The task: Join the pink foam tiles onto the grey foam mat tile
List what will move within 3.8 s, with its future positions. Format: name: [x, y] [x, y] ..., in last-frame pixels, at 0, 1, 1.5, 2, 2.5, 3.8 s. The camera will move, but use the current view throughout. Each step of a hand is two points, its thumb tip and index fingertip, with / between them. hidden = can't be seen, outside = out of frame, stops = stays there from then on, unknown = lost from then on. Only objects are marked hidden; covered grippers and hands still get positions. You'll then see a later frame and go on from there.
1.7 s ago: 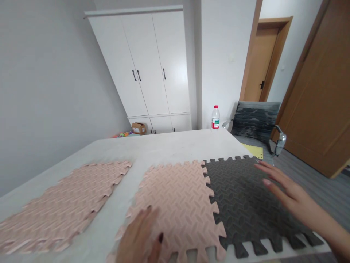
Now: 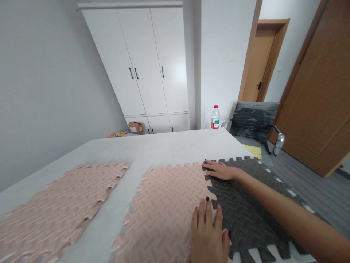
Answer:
pink foam tile: [68, 203] [68, 203] [110, 171] [136, 150] [222, 141] [221, 146]
left hand: [230, 230]/[221, 206] [140, 230]/[143, 212] unknown

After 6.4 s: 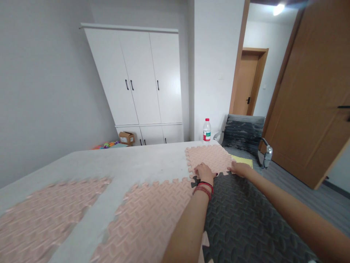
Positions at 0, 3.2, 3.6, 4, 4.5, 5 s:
pink foam tile: [50, 212] [50, 212] [92, 166] [169, 169] [165, 165] [166, 165]
right hand: [227, 170]/[230, 166] [237, 168]/[233, 165] stops

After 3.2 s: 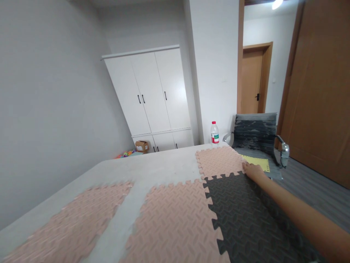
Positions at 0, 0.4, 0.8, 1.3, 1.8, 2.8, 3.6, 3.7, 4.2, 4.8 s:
pink foam tile: [77, 219] [121, 170] [182, 170] [178, 168] stops
right hand: [248, 167]/[243, 164] [248, 167]/[244, 165] [248, 167]/[243, 164] [246, 166]/[243, 164] [246, 166]/[244, 164] [242, 166]/[239, 165] [197, 179]/[196, 171] [197, 179]/[196, 172] [189, 181]/[197, 176] [198, 172]/[196, 161]

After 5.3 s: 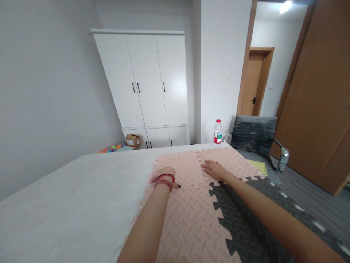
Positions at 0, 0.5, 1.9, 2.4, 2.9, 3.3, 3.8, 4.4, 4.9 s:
left hand: [177, 180]/[169, 178] [179, 180]/[168, 179] [180, 188]/[169, 182] [174, 180]/[167, 180] [179, 188]/[163, 178] [180, 187]/[162, 179] [169, 173]/[160, 174] [165, 169]/[158, 172] [188, 164]/[183, 159]
right hand: [204, 170]/[201, 166] [199, 158]/[196, 154] [198, 153]/[196, 150] [200, 160]/[198, 158] [217, 162]/[215, 156] [209, 178]/[205, 174] [252, 167]/[250, 161] [249, 165]/[246, 164] [247, 165]/[247, 164]

